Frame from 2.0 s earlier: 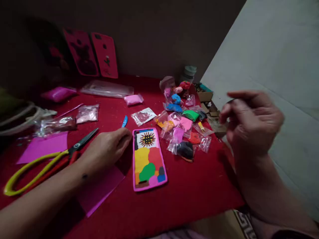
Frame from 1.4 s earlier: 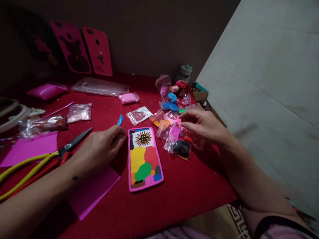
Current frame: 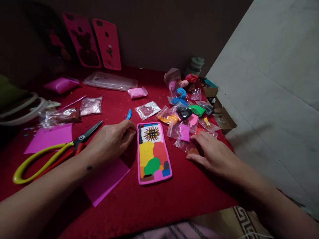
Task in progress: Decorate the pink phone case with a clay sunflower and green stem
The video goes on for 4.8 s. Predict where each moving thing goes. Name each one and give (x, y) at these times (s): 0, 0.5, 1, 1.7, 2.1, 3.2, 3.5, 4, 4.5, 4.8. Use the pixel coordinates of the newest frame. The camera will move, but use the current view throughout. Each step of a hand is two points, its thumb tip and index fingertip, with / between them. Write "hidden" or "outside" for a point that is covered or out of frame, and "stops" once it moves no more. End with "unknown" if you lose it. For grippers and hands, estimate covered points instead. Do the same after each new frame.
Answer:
bag of brown clay: (191, 151) (192, 156) (203, 165) (201, 191) (201, 191) (180, 164) (170, 176) (167, 210) (170, 211) (183, 207)
bag of magenta clay: (183, 132) (183, 132) (183, 132) (176, 141) (188, 127) (186, 130) stops
left hand: (135, 132)/(134, 132) (135, 132)/(135, 133) (135, 133)/(135, 134) (135, 133)/(135, 134) (136, 133)/(135, 134) (139, 134)/(138, 135) (160, 168)/(157, 180) (164, 210)/(158, 219) (181, 238)/outside (201, 220)/outside
right hand: (189, 153)/(191, 145) (199, 158)/(194, 148) (213, 175)/(202, 173) (184, 146)/(173, 140) (194, 135)/(185, 126) (177, 155)/(183, 164) (167, 167)/(170, 177) (171, 202)/(173, 208) outside/(191, 220) outside/(192, 209)

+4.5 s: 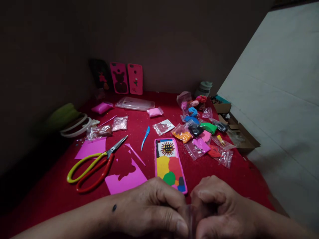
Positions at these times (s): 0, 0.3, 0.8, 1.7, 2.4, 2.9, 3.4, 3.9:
bag of brown clay: (189, 218) (200, 215) (199, 219) (196, 222) (195, 224) (197, 232) outside outside
left hand: (201, 232)/outside (216, 216)/outside outside/(191, 236) outside outside outside unknown
right hand: outside/(210, 233) outside/(210, 223) outside/(211, 234) outside/(203, 234) outside/(204, 238) outside outside outside

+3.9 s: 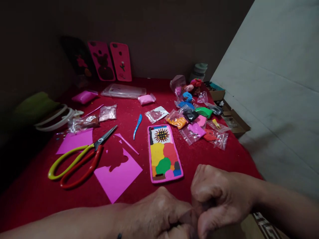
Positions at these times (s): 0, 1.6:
left hand: (193, 233)/outside outside

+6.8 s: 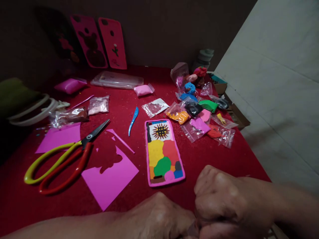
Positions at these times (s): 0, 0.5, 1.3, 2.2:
bag of brown clay: hidden (215, 195) (210, 194) (212, 201)
left hand: outside (203, 200)/(187, 229) (199, 207)/(185, 238) (195, 222)/outside
right hand: outside/(221, 236) (206, 163)/(212, 165) (217, 182)/(221, 189) (221, 187)/(226, 178)

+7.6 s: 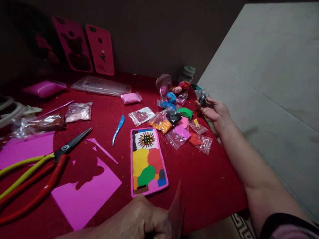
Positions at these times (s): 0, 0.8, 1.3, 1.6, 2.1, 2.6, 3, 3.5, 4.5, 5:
bag of brown clay: hidden hidden (177, 208) (180, 196) (185, 185) stops
bag of dark grey clay: (202, 100) (203, 100) (209, 106) (214, 118) (221, 152) (204, 181) (199, 191) (202, 205) (191, 107) (191, 107)
right hand: (203, 96)/(204, 97) (200, 98)/(203, 96) (208, 99)/(211, 98) (220, 107)/(221, 109) (243, 155)/(239, 153) (241, 200)/(237, 199) (225, 200)/(225, 204) (231, 217)/(223, 230) (206, 101)/(201, 102) (195, 127)/(197, 124)

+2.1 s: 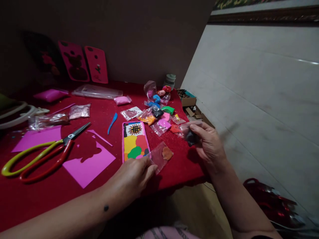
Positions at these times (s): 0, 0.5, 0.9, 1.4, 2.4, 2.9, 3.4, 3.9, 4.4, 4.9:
bag of dark grey clay: (191, 135) (177, 154) (173, 162) (174, 169) (170, 105) stops
bag with small yellow clay piece: (177, 118) (177, 118) (177, 118) (177, 118) (177, 118) (178, 116) (179, 112) (180, 115) (179, 117) (171, 117)
left hand: (155, 166)/(150, 177) (178, 150)/(174, 156) (172, 152)/(169, 161) (171, 158)/(170, 170) (163, 201)/(159, 201) (162, 197)/(159, 200) (163, 194)/(159, 198) (163, 194)/(159, 198) (164, 196)/(158, 200) (165, 196)/(159, 199)
right hand: (189, 125)/(189, 125) (180, 144)/(180, 145) (175, 148)/(175, 150) (177, 155)/(171, 161) (179, 99)/(176, 100) (175, 121)/(176, 118) (177, 112)/(178, 112) (179, 116)/(179, 114) (180, 115)/(177, 113) (166, 137)/(161, 132)

